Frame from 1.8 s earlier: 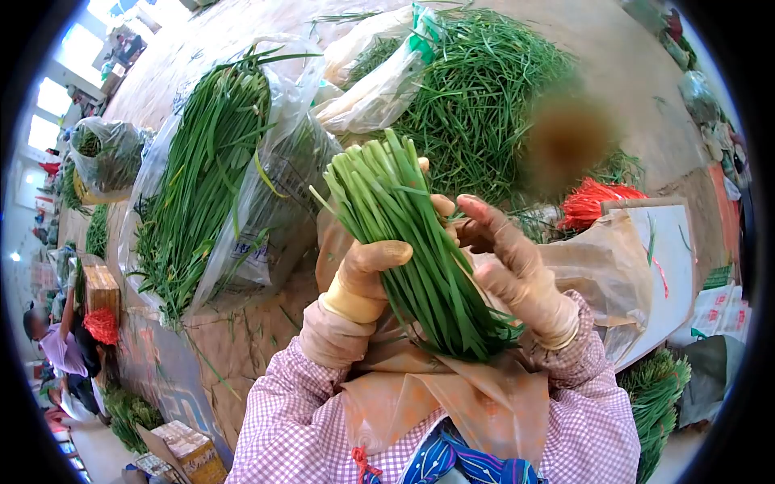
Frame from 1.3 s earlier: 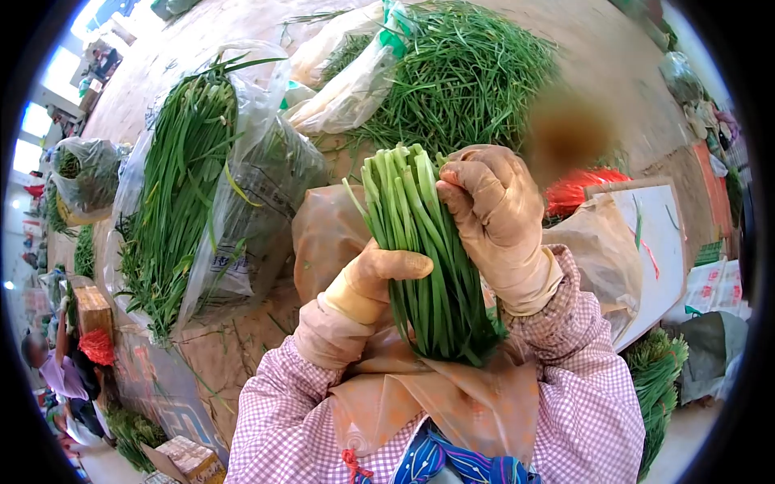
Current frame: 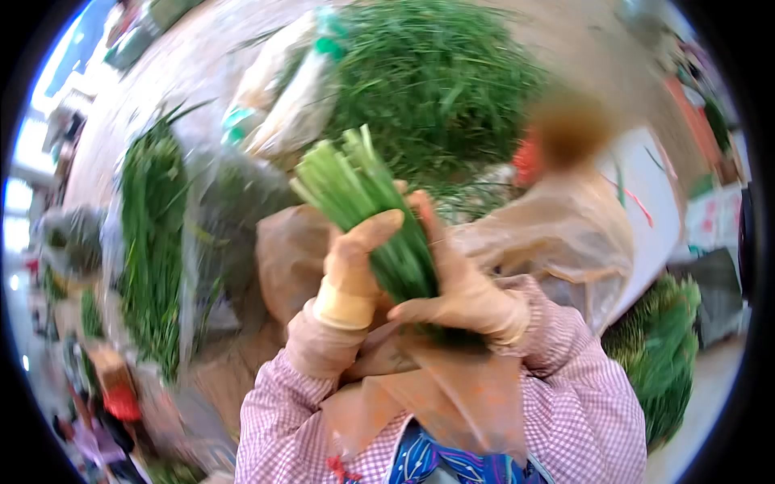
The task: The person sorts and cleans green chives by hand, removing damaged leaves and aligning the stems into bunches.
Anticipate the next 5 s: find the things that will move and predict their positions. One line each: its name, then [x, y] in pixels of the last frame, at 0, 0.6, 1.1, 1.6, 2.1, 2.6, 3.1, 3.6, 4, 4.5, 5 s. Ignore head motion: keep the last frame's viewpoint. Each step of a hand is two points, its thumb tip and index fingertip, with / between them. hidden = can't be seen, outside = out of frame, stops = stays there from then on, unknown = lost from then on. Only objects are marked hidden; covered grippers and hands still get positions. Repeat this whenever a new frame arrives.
trimmed bunch of green chives: [385, 236] [682, 246] [681, 247] [637, 222] [623, 205] [606, 182] stops
red plastic tie strip: [637, 206] [637, 206] [629, 184] [594, 168] hidden hidden hidden hidden hidden hidden hidden
left hand: [390, 217]/[391, 185] [605, 213]/[595, 180] [609, 188]/[614, 178] [594, 197]/[602, 184] [587, 208]/[587, 198] [377, 278]/[372, 227] [106, 352]/[101, 337] [119, 197]/[119, 191] [138, 181]/[145, 177] [146, 193]/[123, 180] [146, 199]/[127, 174]
right hand: [398, 291]/[426, 187] [673, 264]/[673, 245] [674, 245]/[676, 236] [634, 216]/[658, 202] [623, 207]/[651, 186] [566, 126]/[564, 83] [134, 180]/[126, 176] [170, 100]/[145, 100] [204, 137]/[199, 126] [243, 137]/[247, 139] [279, 160]/[277, 164]

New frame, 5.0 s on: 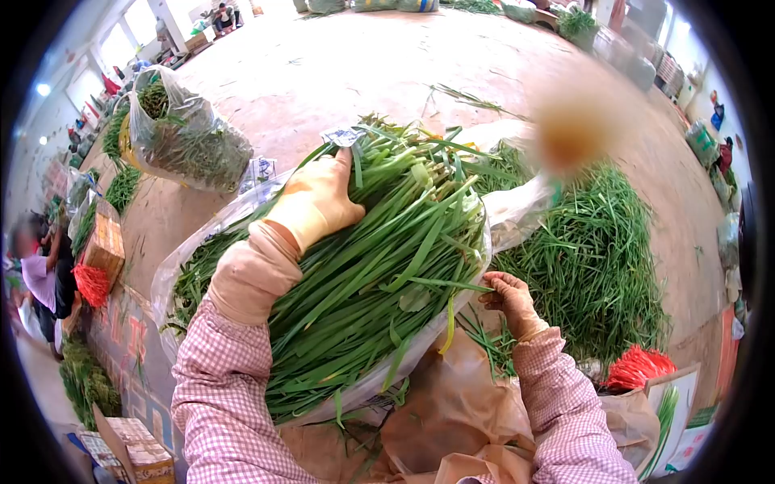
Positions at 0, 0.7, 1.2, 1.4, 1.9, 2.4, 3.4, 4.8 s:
leafy bunch of green chives: [369, 175] [320, 175] [350, 188] [362, 198] [371, 194] [290, 191] [213, 280] [547, 423]
left hand: [357, 207]/[345, 147] [330, 195]/[318, 156] [347, 206]/[335, 159] [361, 222]/[344, 170] [366, 224]/[349, 170] [310, 213]/[306, 166] [226, 267]/[253, 223] [596, 428]/[578, 407]
right hand: [493, 277]/[486, 276] [503, 297]/[495, 295] [412, 263]/[401, 244] [388, 284]/[377, 272] [386, 275]/[390, 241] [395, 278]/[394, 248] [207, 341]/[243, 191] [627, 355]/[621, 350]

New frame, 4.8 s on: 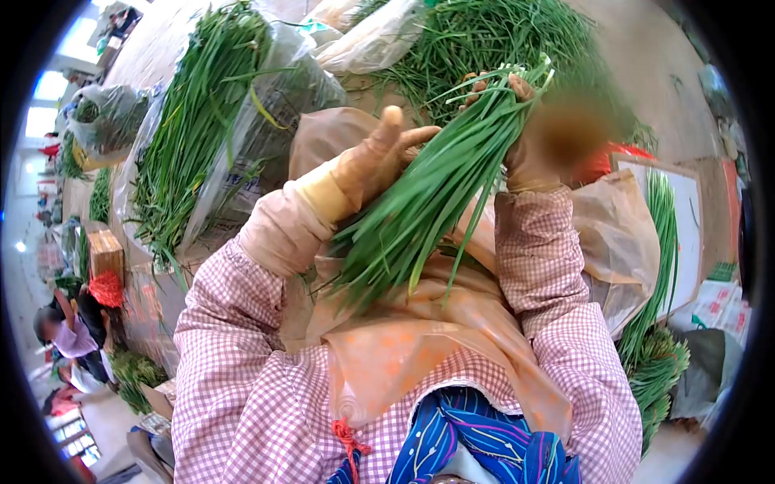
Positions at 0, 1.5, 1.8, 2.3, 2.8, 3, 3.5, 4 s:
leafy bunch of green chives: [442, 181] [415, 166] [414, 173] [422, 130] [376, 92] [337, 117] [319, 153] [311, 163]
left hand: [390, 105]/[450, 139] [455, 148]/[451, 161] [439, 147]/[439, 163] [440, 143]/[436, 145] [373, 123]/[380, 109] [333, 158]/[349, 135] [284, 217]/[302, 192] [284, 242]/[309, 200]
right hand: [511, 78]/[500, 76] [436, 128]/[423, 135] [429, 139]/[405, 153] [446, 104]/[423, 107] [376, 111]/[395, 38] [357, 128]/[350, 101] [516, 39]/[507, 38] [368, 108]/[363, 98]

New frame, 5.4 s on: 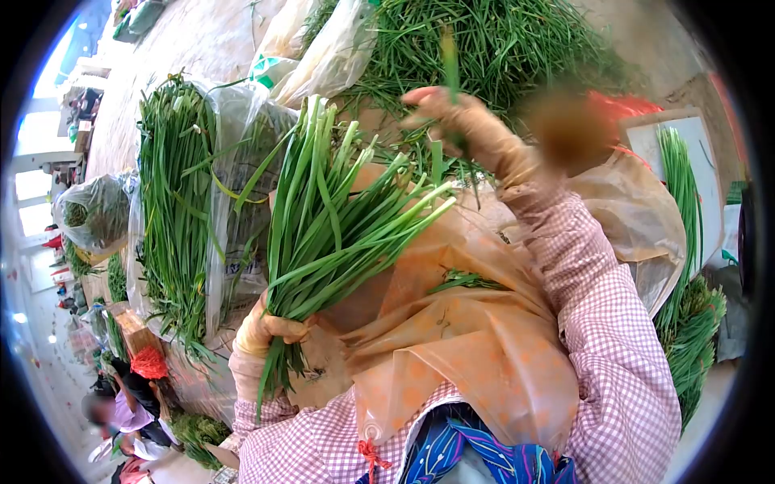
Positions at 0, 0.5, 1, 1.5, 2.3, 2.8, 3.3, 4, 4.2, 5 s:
leafy bunch of green chives: [327, 242] [332, 234] [336, 243] [337, 242] [336, 238] [341, 229] [335, 232] [354, 233] [352, 234] [355, 229]
left hand: [303, 332]/[319, 288] [302, 328]/[321, 285] [314, 330]/[324, 299] [318, 333]/[321, 293] [319, 327]/[330, 285] [314, 326]/[325, 289] [319, 325]/[329, 301] [319, 323]/[330, 288] [318, 322]/[325, 294] [324, 327]/[337, 279]
right hand: [423, 103]/[411, 112] [491, 75]/[476, 89] [487, 97]/[487, 106] [414, 144]/[418, 144] [461, 123]/[451, 132] [361, 143]/[347, 120] [358, 169]/[331, 136] [385, 131]/[373, 120] [389, 122]/[383, 122] [399, 102]/[388, 102]

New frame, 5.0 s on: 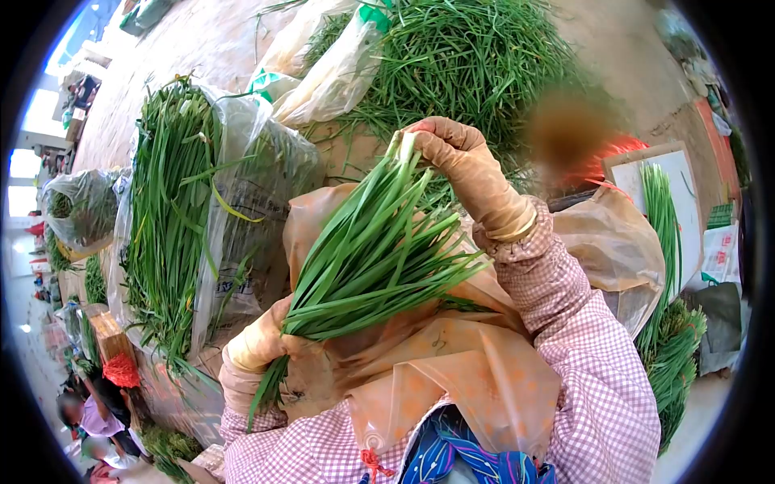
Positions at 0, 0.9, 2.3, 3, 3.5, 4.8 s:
leafy bunch of green chives: [361, 257] [370, 285] [381, 275] [401, 287] [411, 293] [381, 280]
left hand: [322, 351]/[335, 304] [329, 354]/[332, 296] [342, 360]/[332, 300] [345, 370]/[347, 299] [352, 374]/[352, 305] [325, 343]/[326, 290]
right hand: [414, 137]/[401, 136] [471, 119]/[466, 102] [502, 166]/[502, 153] [471, 208]/[479, 194] [505, 167]/[512, 161] [425, 287]/[400, 282]

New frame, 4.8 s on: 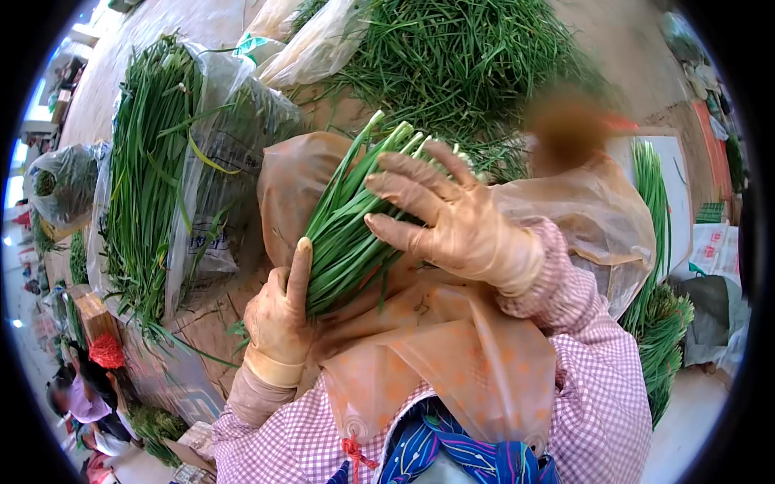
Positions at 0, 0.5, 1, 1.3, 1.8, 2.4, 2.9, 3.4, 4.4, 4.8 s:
leafy bunch of green chives: [357, 230] [378, 221] [374, 221] [373, 220] [371, 221] [365, 222] [369, 222] [372, 219] [362, 219] [385, 231]
left hand: [298, 299]/[299, 238] [308, 297]/[305, 246] [306, 301]/[303, 245] [306, 302]/[300, 247] [340, 299]/[299, 245] [312, 302]/[299, 244] [309, 308]/[290, 245] [310, 304]/[290, 243] [327, 298]/[280, 243] [313, 315]/[319, 277]
right hand: [403, 233]/[375, 223] [537, 112]/[524, 109] [487, 172]/[489, 142] [437, 194]/[420, 182] [448, 187]/[448, 162] [420, 276]/[414, 260] [507, 194]/[502, 174] [450, 188]/[451, 182] [442, 243]/[434, 200] [456, 165]/[397, 159]

